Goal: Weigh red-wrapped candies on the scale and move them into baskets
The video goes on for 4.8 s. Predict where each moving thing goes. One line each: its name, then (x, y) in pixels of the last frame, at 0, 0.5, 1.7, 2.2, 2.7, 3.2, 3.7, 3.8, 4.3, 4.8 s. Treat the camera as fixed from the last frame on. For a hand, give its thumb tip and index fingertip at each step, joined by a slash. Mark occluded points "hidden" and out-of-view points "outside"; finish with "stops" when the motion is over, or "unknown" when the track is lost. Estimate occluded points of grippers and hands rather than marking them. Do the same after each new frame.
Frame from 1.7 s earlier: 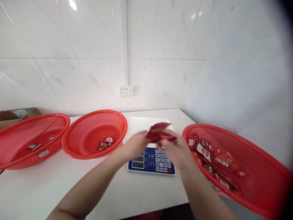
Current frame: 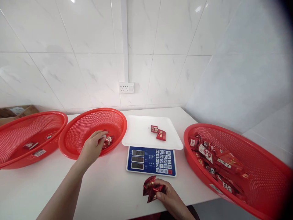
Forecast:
red candy with pale lettering: (161, 135) (161, 135) (161, 135) (163, 134) (125, 136) (91, 137) stops
red candy with gold emblem: (149, 186) (149, 186) (149, 184) (149, 183) (149, 184) (149, 181) (145, 174) (143, 173) (148, 179) (153, 144)
red candy with gold emblem: (155, 191) (154, 190) (155, 189) (155, 188) (156, 188) (154, 190) (155, 179) (154, 179) (153, 177) (159, 138)
left hand: (105, 136)/(109, 133) (111, 134)/(112, 129) (120, 122)/(121, 118) (164, 137)/(166, 135) (114, 125)/(115, 119) (152, 180)/(156, 179) (146, 174)/(145, 166) (145, 174)/(146, 166) (147, 181)/(150, 170) (140, 176)/(144, 159)
right hand: (156, 194)/(148, 186) (156, 193)/(148, 185) (157, 194)/(148, 184) (159, 194)/(151, 183) (158, 194)/(148, 184) (155, 191)/(148, 182) (155, 180)/(150, 172) (154, 179)/(150, 172) (153, 173)/(151, 176) (159, 135)/(159, 143)

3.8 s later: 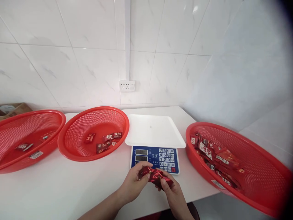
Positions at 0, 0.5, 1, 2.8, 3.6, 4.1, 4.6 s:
red candy with gold emblem: (147, 172) (153, 179) (157, 143) (155, 135) stops
red candy with gold emblem: (159, 178) (158, 176) (165, 137) (171, 131) stops
red candy with floral pattern: hidden hidden hidden hidden (234, 146) (150, 179) (149, 184)
left hand: (153, 174)/(151, 166) (155, 181)/(157, 169) (148, 177)/(150, 159) (155, 178)/(157, 173) (157, 182)/(159, 176) (147, 168)/(153, 162) (146, 165)/(152, 171)
right hand: (161, 178)/(155, 171) (160, 172)/(156, 175) (166, 134)/(164, 142) (222, 159)/(215, 152) (226, 147)/(222, 142) (149, 184)/(142, 167) (154, 174)/(149, 162)

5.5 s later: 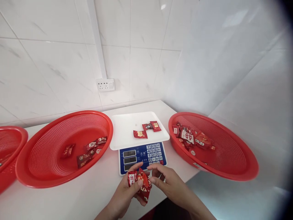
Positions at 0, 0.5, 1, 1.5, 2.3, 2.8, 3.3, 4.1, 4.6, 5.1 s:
red candy with floral pattern: (144, 191) (152, 198) (156, 161) (134, 125) stops
red candy with white label: (132, 178) (137, 186) (133, 180) (139, 188) (143, 183) (143, 192) (148, 190) (150, 134) stops
orange-red candy with gold text: (143, 178) (147, 184) (142, 176) (147, 184) (154, 182) (164, 197) (164, 190) (165, 172) (151, 179) (151, 183)
left hand: (142, 179)/(140, 164) (150, 188)/(150, 174) (144, 177)/(145, 171) (149, 186)/(149, 178) (147, 186)/(150, 175) (152, 195)/(151, 174) (153, 198)/(153, 183) (157, 208)/(157, 201) (154, 193)/(152, 189) (151, 185)/(151, 192)
right hand: (149, 178)/(146, 171) (153, 187)/(151, 190) (163, 156)/(162, 157) (149, 179)/(147, 179) (155, 178)/(155, 186) (162, 184)/(155, 188) (151, 187)/(154, 192) (155, 156)/(149, 155) (153, 179)/(149, 168) (151, 181)/(154, 188)

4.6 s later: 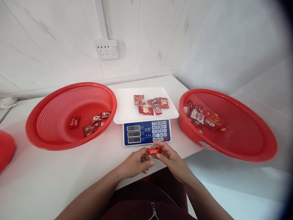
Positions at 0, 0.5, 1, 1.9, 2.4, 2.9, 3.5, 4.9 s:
orange-red candy with gold text: (154, 151) (154, 155) (152, 157) (148, 161) (148, 159) (212, 178) (151, 158) (165, 124)
left hand: (156, 162)/(153, 159) (154, 156)/(153, 161) (154, 158)/(151, 164) (155, 161)/(150, 169) (154, 161)/(148, 167) (148, 154)/(149, 160) (151, 156)/(149, 163) (151, 156)/(147, 162)
right hand: (156, 151)/(153, 142) (153, 153)/(156, 158) (151, 157)/(157, 168) (151, 157)/(156, 171) (151, 156)/(154, 168) (196, 162)/(187, 177) (153, 156)/(157, 167) (170, 125)/(167, 131)

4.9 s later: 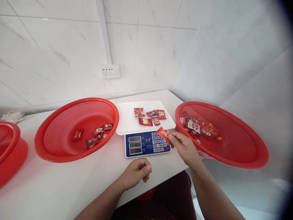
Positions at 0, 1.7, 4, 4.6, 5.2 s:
orange-red candy with gold text: (163, 134) (151, 119) stops
left hand: (153, 165)/(150, 172) (159, 177)/(156, 179) unknown
right hand: (168, 135)/(166, 140) (192, 186)/(188, 184) (154, 163)/(155, 170) stops

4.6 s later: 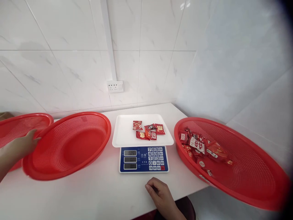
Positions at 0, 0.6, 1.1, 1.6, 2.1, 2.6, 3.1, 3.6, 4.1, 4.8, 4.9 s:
red candy with gold emblem: (142, 135) (142, 135) (142, 135) (142, 135) (142, 135) (142, 135) (142, 135) (142, 135) (141, 136) (91, 138) (91, 138)
red candy with floral pattern: (137, 125) (137, 125) (137, 125) (142, 124) (136, 120) (115, 130) (83, 146) stops
orange-red candy with gold text: (148, 133) (148, 133) (148, 133) (148, 133) (148, 133) (148, 133) (147, 134) (126, 119) (77, 137) stops
right hand: (146, 183)/(148, 193) (146, 184)/(148, 192) (146, 182)/(148, 192) (147, 183)/(148, 191) (147, 183)/(148, 192) (146, 183)/(148, 192) (146, 137)/(146, 131) (128, 119)/(128, 119) (145, 138)/(142, 137) (130, 118)/(129, 110) (143, 124)/(142, 119)

